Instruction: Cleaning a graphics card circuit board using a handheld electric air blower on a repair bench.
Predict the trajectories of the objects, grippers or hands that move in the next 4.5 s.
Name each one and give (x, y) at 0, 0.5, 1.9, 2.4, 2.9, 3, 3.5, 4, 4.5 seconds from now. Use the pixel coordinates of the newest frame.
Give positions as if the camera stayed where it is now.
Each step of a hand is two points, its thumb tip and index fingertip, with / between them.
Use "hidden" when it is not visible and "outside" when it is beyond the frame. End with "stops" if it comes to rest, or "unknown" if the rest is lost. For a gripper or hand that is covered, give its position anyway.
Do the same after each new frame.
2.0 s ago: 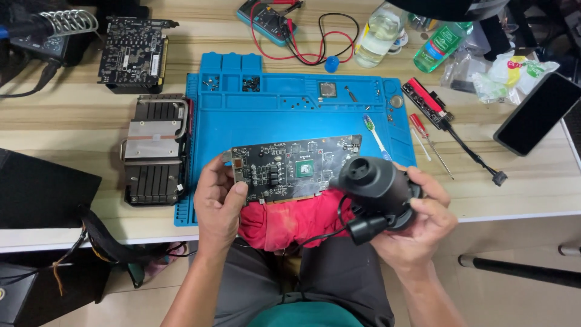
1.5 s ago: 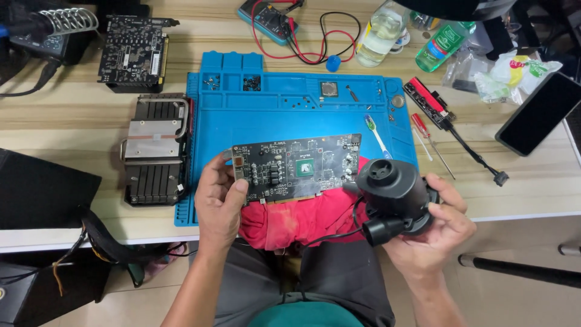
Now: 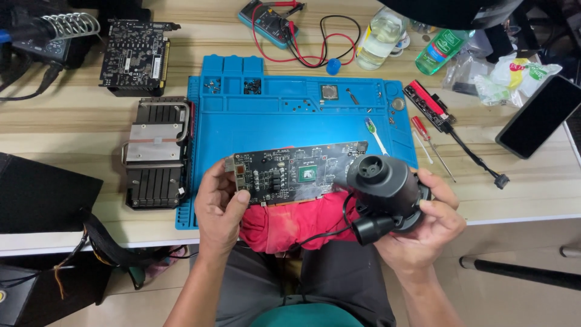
black electric air blower: (386, 193) (380, 194) (394, 192) (403, 180) (398, 184) (392, 189) (384, 194) (368, 197) (374, 189)
right hand: (367, 219)/(426, 210) (364, 224)/(420, 209) (374, 216)/(437, 212) (385, 209)/(448, 200) (379, 215)/(440, 201) (372, 219)/(434, 206) (364, 220)/(425, 210) (343, 225)/(407, 212) (356, 215)/(413, 204)

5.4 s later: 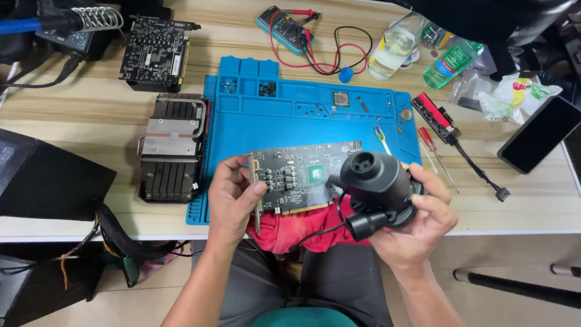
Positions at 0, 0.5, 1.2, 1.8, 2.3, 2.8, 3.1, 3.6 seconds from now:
bare graphics card circuit board with green chip: (306, 177) (301, 180) (298, 182) (295, 184) (297, 181) (305, 179) (307, 176) (309, 171)
black electric air blower: (377, 189) (351, 207) (334, 178) (334, 181) (346, 165) (376, 182) (392, 184) (398, 257)
left hand: (262, 184)/(247, 161) (262, 179)/(254, 152) (264, 186)/(257, 152) (266, 188)/(259, 151) (268, 188)/(258, 151) (267, 189)/(252, 149) (262, 181)/(250, 149) (265, 156)/(238, 142)
right hand: (360, 221)/(417, 204) (327, 236)/(386, 222) (315, 208)/(371, 188) (317, 211)/(371, 190) (331, 195)/(386, 168) (359, 213)/(416, 189) (375, 218)/(433, 200) (391, 281)/(440, 260)

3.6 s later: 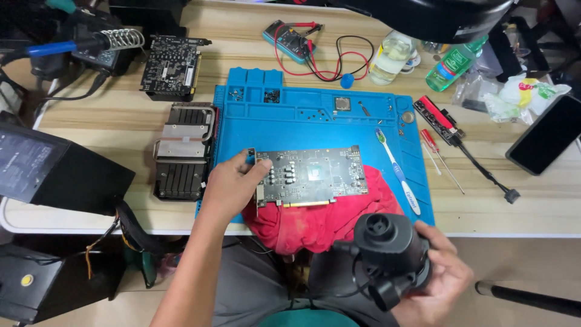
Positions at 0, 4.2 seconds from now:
bare graphics card circuit board with green chip: (310, 175) (330, 173)
right hand: (384, 279)/(433, 258) (449, 218)/(445, 215)

